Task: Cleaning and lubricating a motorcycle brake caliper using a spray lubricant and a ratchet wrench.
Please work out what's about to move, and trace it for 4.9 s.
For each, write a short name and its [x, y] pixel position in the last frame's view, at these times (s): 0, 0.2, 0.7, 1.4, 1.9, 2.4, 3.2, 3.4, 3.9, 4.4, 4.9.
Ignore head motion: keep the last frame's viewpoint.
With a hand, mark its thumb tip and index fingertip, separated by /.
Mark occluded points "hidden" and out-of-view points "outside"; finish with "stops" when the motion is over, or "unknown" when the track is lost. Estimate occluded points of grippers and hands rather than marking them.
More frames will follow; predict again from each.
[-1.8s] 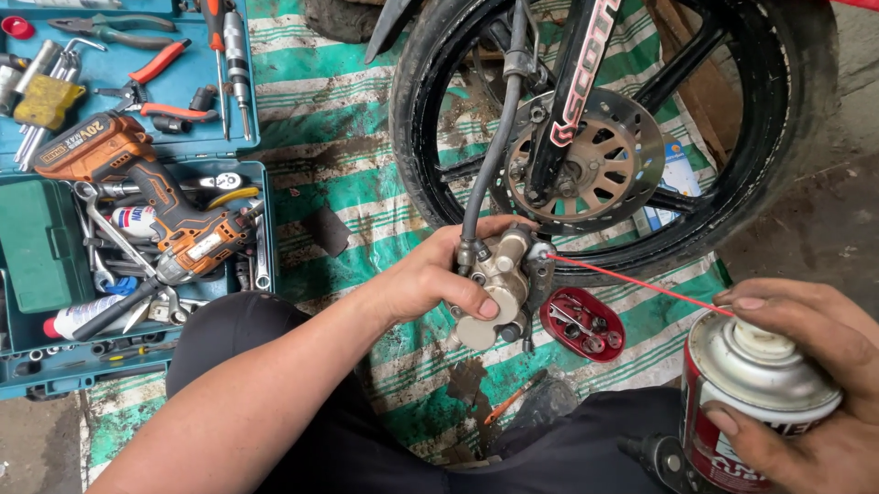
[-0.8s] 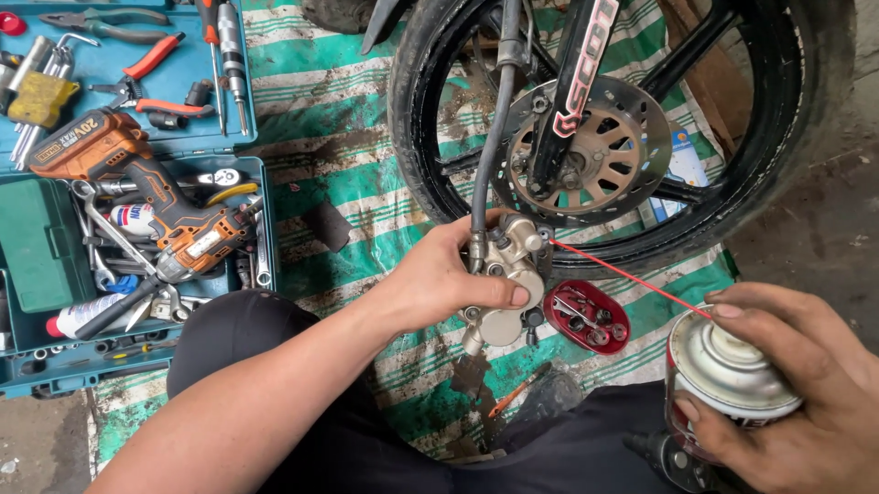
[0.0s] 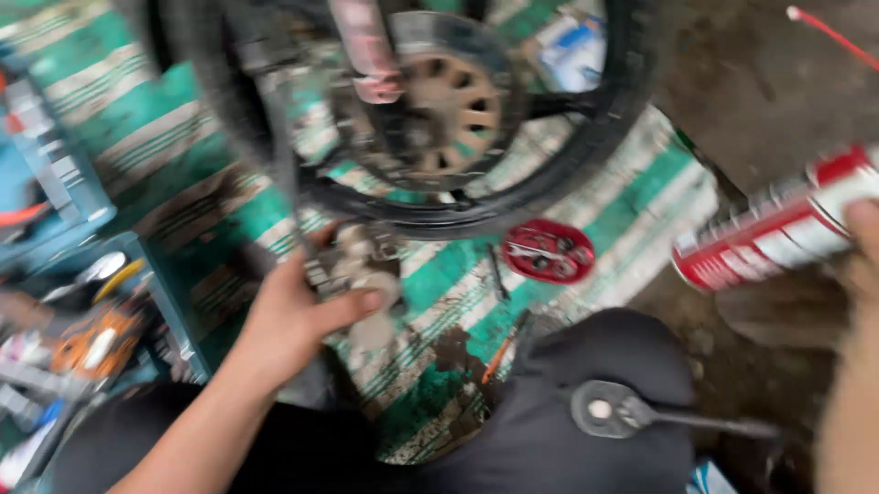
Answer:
silver brake caliper: [357, 279] [353, 289] [351, 275] [407, 230] [374, 239] [385, 239] [381, 235] [380, 236] [384, 237] [379, 233] [378, 233]
red and white spray lubricant can: [780, 226] [761, 237] [667, 256] [647, 274] stops
silver metal pin: hidden hidden hidden hidden [459, 221] [407, 213] [406, 207] [408, 206] [420, 205] [417, 201] [402, 200]
left hand: [370, 303]/[350, 230] [357, 303]/[353, 236] [346, 290]/[344, 233] [441, 274]/[366, 172] [424, 295]/[340, 178] [434, 278]/[344, 178] [429, 274]/[344, 176] [427, 277]/[342, 176] [430, 281]/[347, 176] [426, 276]/[339, 173] [426, 278]/[339, 172]
right hand: [848, 215]/[871, 170] [743, 229]/[799, 210] [634, 257]/[692, 247] [753, 242]/[735, 222] [491, 242]/[488, 211] [438, 247]/[433, 217] [432, 247]/[432, 215] [438, 242]/[433, 215] [442, 229]/[460, 201] [449, 240]/[457, 200] [426, 221]/[436, 218]

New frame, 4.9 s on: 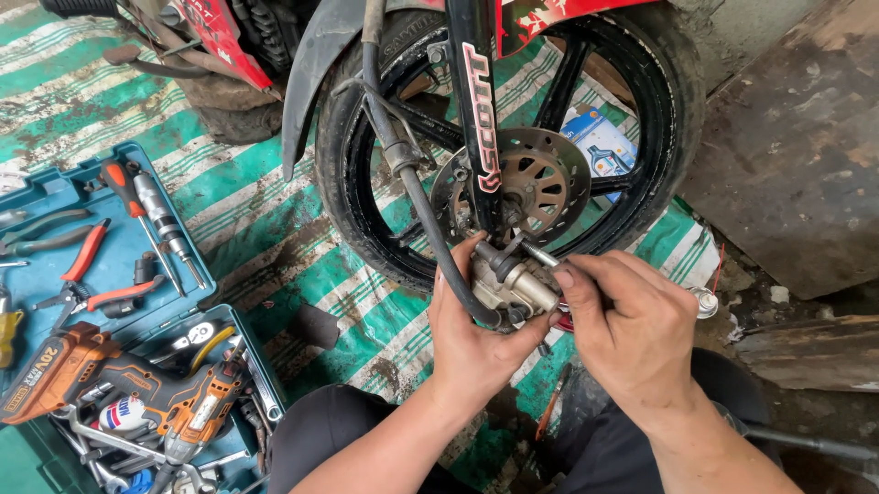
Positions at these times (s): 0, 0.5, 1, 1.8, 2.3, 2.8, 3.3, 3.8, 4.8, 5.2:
silver brake caliper: [510, 281] [511, 280] [517, 282] [509, 276] [488, 287] [486, 292] [474, 295] [489, 301] stops
black ratchet wrench: [776, 436] [776, 436] [776, 436] [776, 436] [776, 436] [714, 410] [793, 406] [735, 408] [547, 351] [511, 384]
silver metal pin: [540, 255] [540, 253] [544, 255] [537, 250] hidden hidden hidden hidden [509, 262] [514, 270]
left hand: [548, 314]/[479, 237] [547, 313]/[477, 237] [550, 314]/[484, 238] [542, 303]/[477, 233] [495, 290]/[469, 243] [487, 291]/[489, 269] [477, 291]/[479, 271] [502, 310]/[481, 253] [516, 332]/[458, 244] [514, 340]/[469, 247]
right hand: [563, 270]/[568, 268] [566, 279]/[565, 269] [571, 278]/[577, 265] [562, 268]/[558, 266] [686, 456]/[726, 361] [696, 439]/[710, 381] [744, 429]/[740, 360] [688, 447]/[686, 388] [610, 318]/[581, 271] [600, 342]/[570, 291]

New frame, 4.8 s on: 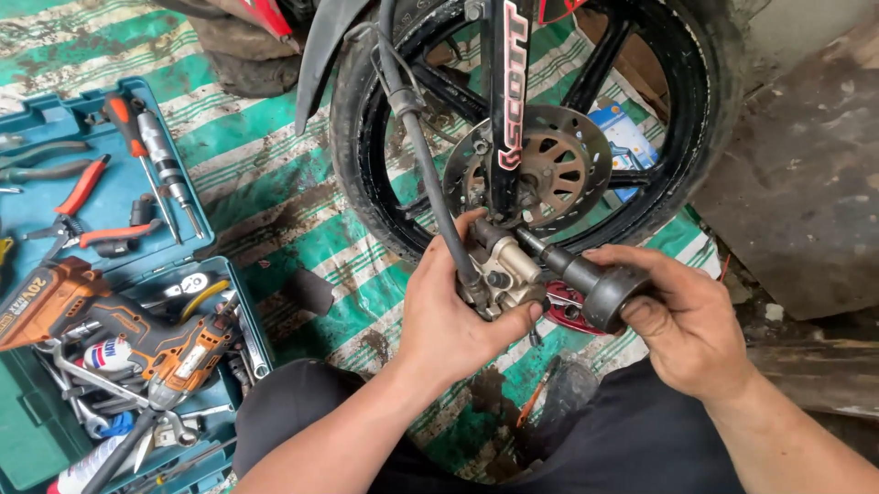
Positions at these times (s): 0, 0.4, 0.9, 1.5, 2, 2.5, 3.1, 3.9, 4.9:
silver brake caliper: [505, 269] [508, 276] [499, 263] [494, 265] [496, 267] [493, 271] [475, 261] stops
black ratchet wrench: [611, 294] [595, 305] [589, 282] [614, 279] [621, 277] [624, 270] [577, 271] [586, 279] [586, 281]
silver metal pin: [530, 240] [535, 249] [524, 236] [511, 228] [511, 230] [508, 231] [498, 235] stops
left hand: [529, 312]/[481, 216] [526, 320]/[491, 221] [525, 306]/[475, 214] [518, 302]/[473, 217] [521, 303]/[481, 221] [514, 302]/[479, 226] [502, 302]/[456, 215] [500, 301]/[459, 214] [500, 295]/[457, 216]
right hand: [628, 307]/[601, 258] [615, 330]/[590, 275] [608, 326]/[570, 238] [587, 315]/[584, 216] [587, 324]/[577, 224] [594, 292]/[565, 219] [526, 309]/[540, 248] [533, 307]/[541, 257] [507, 303]/[527, 280]

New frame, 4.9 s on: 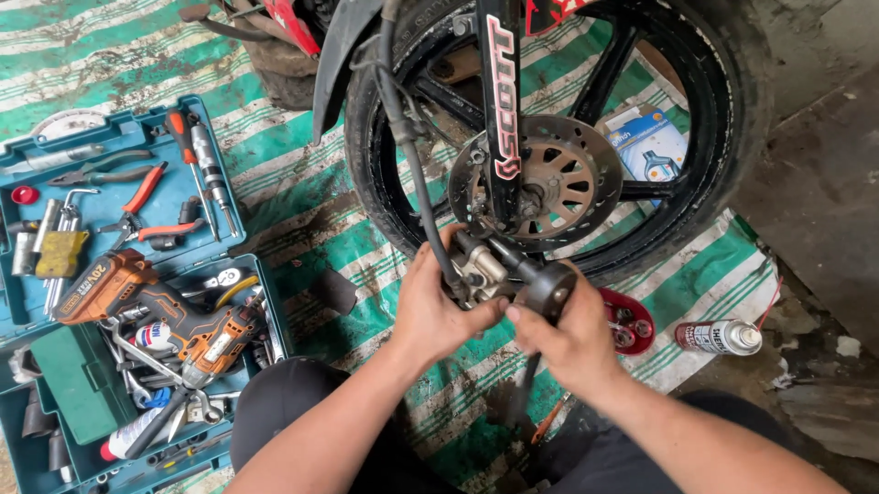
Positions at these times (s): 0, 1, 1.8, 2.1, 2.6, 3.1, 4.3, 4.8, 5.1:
silver brake caliper: [481, 270] [483, 274] [483, 279] [494, 279] [486, 276] [484, 284] [489, 281] [490, 277] [483, 290]
black ratchet wrench: [547, 298] [552, 299] [543, 310] [547, 314] [552, 303] [542, 320] [547, 312] [551, 305] [542, 323]
silver metal pin: [501, 248] [504, 254] [508, 263] [516, 265] [510, 261] [510, 272] [512, 264] [514, 261] [510, 280]
left hand: [504, 307]/[464, 226] [504, 316]/[469, 230] [501, 325]/[476, 238] [505, 320]/[478, 243] [503, 321]/[478, 236] [499, 332]/[482, 246] [504, 326]/[480, 245] [508, 321]/[479, 244] [492, 334]/[479, 254]
right hand: [512, 315]/[534, 293] [529, 318]/[540, 294] [551, 317]/[553, 294] [523, 320]/[525, 310] [527, 328]/[539, 301] [556, 325]/[553, 301] [517, 331]/[529, 323] [518, 322]/[533, 307] [549, 330]/[547, 304]

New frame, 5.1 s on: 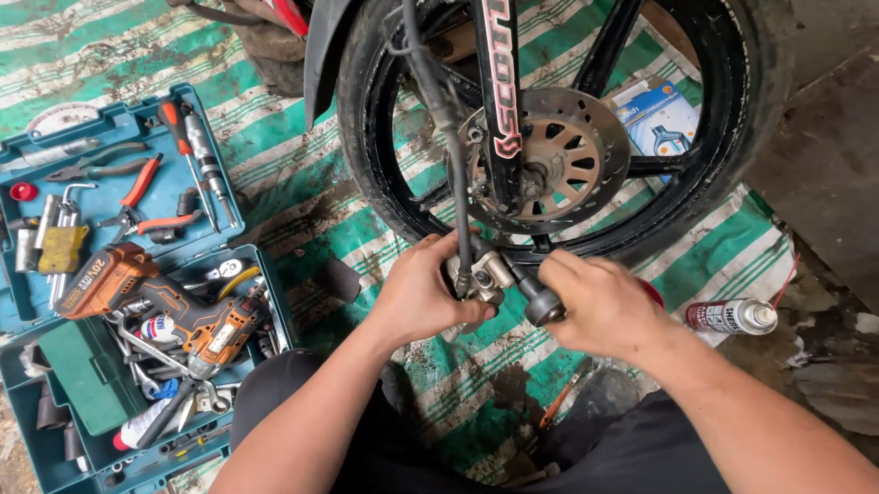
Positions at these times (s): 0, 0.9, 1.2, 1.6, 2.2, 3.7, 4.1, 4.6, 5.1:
black ratchet wrench: [544, 305] [545, 301] [560, 294] [548, 310] [550, 319] [561, 276] [556, 323] [565, 298] [571, 287]
silver metal pin: [510, 262] [511, 259] [521, 248] [519, 268] [517, 272] [520, 246] [518, 263] [518, 242] [518, 240]
left hand: [492, 317]/[478, 236] [492, 316]/[475, 229] [513, 303]/[478, 217] [493, 319]/[481, 228] [493, 321]/[481, 229] [520, 303]/[473, 229] [509, 322]/[485, 226] [522, 300]/[477, 214] [521, 304]/[480, 215]
right hand: [550, 312]/[549, 286] [548, 322]/[554, 293] [525, 313]/[549, 299] [556, 318]/[560, 292] [559, 322]/[559, 296] [525, 307]/[543, 286] [569, 315]/[571, 300] [516, 322]/[547, 296] [534, 320]/[556, 293]

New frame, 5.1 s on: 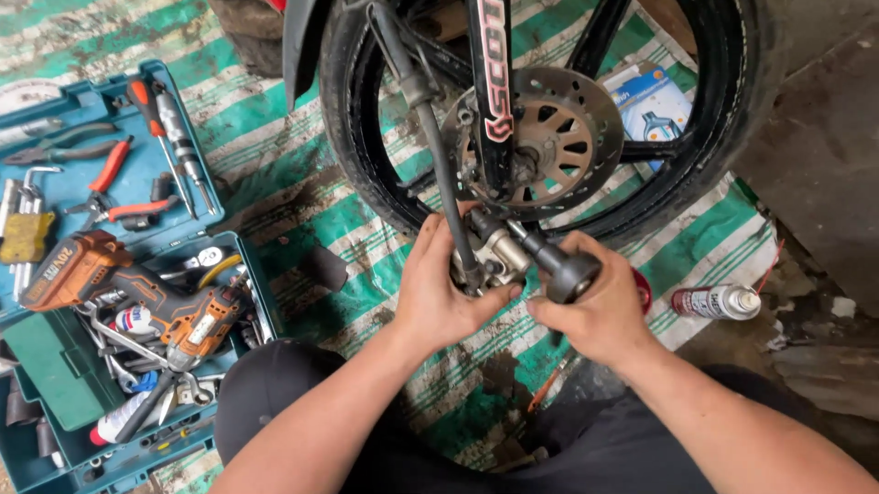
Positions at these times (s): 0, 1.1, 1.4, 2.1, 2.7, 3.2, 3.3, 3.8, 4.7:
black ratchet wrench: [570, 277] [565, 270] [552, 298] [551, 283] [554, 285] [575, 276] stops
silver metal pin: [518, 229] [518, 223] [518, 249] [515, 240] [516, 240] [523, 226] [526, 217] [520, 233] [526, 234]
left hand: [520, 294]/[480, 204] [516, 287]/[481, 196] [500, 315]/[489, 221] [501, 304]/[481, 217] [501, 307]/[486, 208] [525, 290]/[479, 203] [528, 280]/[478, 196] [518, 298]/[487, 203] [525, 301]/[493, 208]
right hand: [533, 311]/[555, 283] [533, 303]/[549, 284] [571, 308]/[564, 289] [552, 298]/[556, 276] [546, 315]/[554, 292] [531, 304]/[557, 278] [522, 294]/[550, 279] [548, 301]/[560, 275] [539, 310]/[556, 282]

